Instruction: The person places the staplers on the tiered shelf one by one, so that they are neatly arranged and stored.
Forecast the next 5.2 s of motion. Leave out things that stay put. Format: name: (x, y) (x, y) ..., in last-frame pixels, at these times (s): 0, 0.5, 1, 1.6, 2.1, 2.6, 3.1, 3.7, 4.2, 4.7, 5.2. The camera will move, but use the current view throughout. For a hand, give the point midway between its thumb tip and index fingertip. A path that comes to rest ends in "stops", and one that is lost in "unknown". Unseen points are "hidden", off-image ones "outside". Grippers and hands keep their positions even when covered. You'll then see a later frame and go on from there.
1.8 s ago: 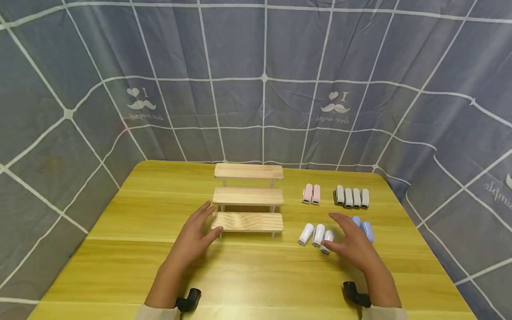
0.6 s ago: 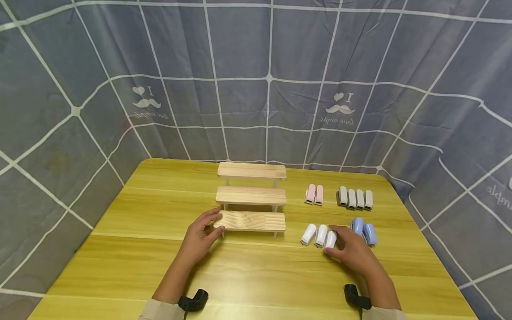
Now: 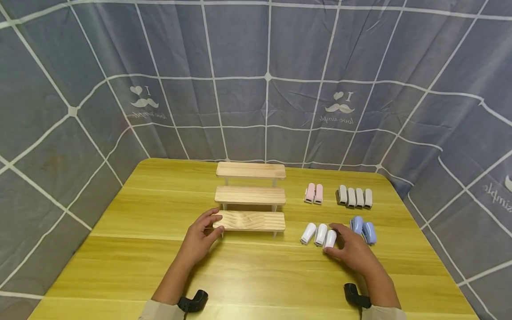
white mini stapler: (330, 239) (330, 238) (331, 238) (332, 236) (332, 232) (334, 229) (332, 227) (320, 222) (309, 215) (297, 209) (290, 202)
right hand: (324, 238) (325, 239) (325, 238) (327, 236) (329, 232) (330, 229) (328, 227) (317, 221) (305, 214) (294, 209) (286, 202)

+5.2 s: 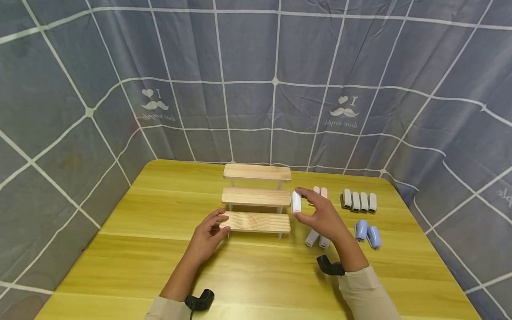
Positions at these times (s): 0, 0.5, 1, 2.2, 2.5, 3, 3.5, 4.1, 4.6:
white mini stapler: (296, 203) (287, 199) (276, 194) (253, 183) (248, 180) (241, 174) (239, 168) (235, 165) (234, 166)
right hand: (293, 202) (283, 199) (274, 194) (249, 183) (242, 180) (236, 174) (233, 168) (230, 165) (230, 165)

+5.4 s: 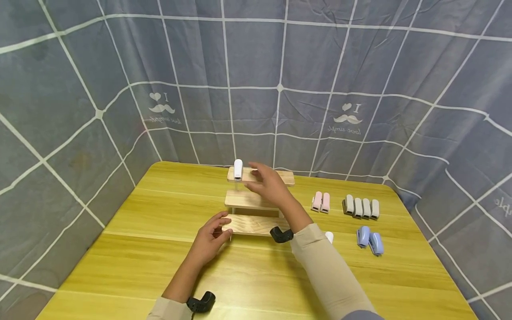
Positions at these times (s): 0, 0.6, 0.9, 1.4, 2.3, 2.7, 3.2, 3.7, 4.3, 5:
right hand: (244, 174) (267, 182) (280, 191) (304, 212) (325, 235) stops

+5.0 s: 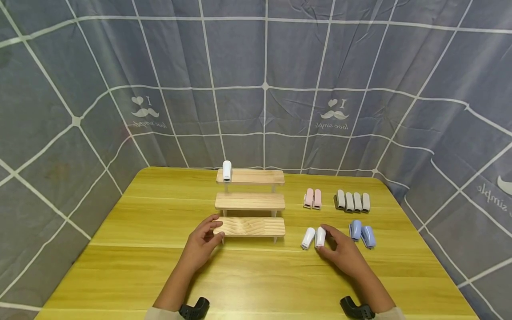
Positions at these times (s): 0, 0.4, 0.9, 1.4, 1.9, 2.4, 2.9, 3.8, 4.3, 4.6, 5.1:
white mini stapler: (320, 236) (320, 235) (321, 235) (319, 233) (315, 231) (305, 226) (294, 218) (283, 201) (282, 194) (279, 191) (272, 188)
right hand: (317, 237) (317, 236) (318, 235) (316, 233) (313, 232) (302, 226) (291, 218) (282, 201) (280, 193) (277, 190) (270, 189)

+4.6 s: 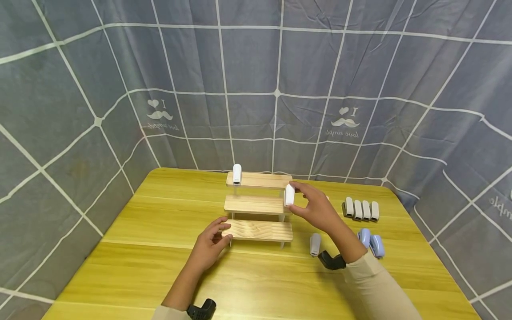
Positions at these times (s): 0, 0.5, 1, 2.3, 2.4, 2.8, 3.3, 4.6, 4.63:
white mini stapler: (289, 196) (283, 193) (277, 189) (268, 174) (266, 175) (259, 175) (251, 175) (246, 175) (247, 175)
right hand: (286, 195) (279, 193) (274, 188) (263, 173) (261, 174) (254, 175) (247, 175) stops

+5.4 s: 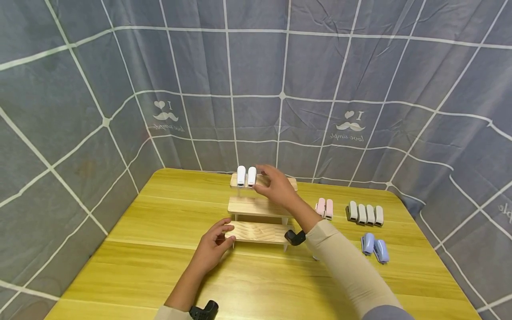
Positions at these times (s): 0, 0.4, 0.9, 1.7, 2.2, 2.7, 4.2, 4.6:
right hand: (252, 177) (265, 189) (288, 203) (315, 230) (317, 239) (316, 243) stops

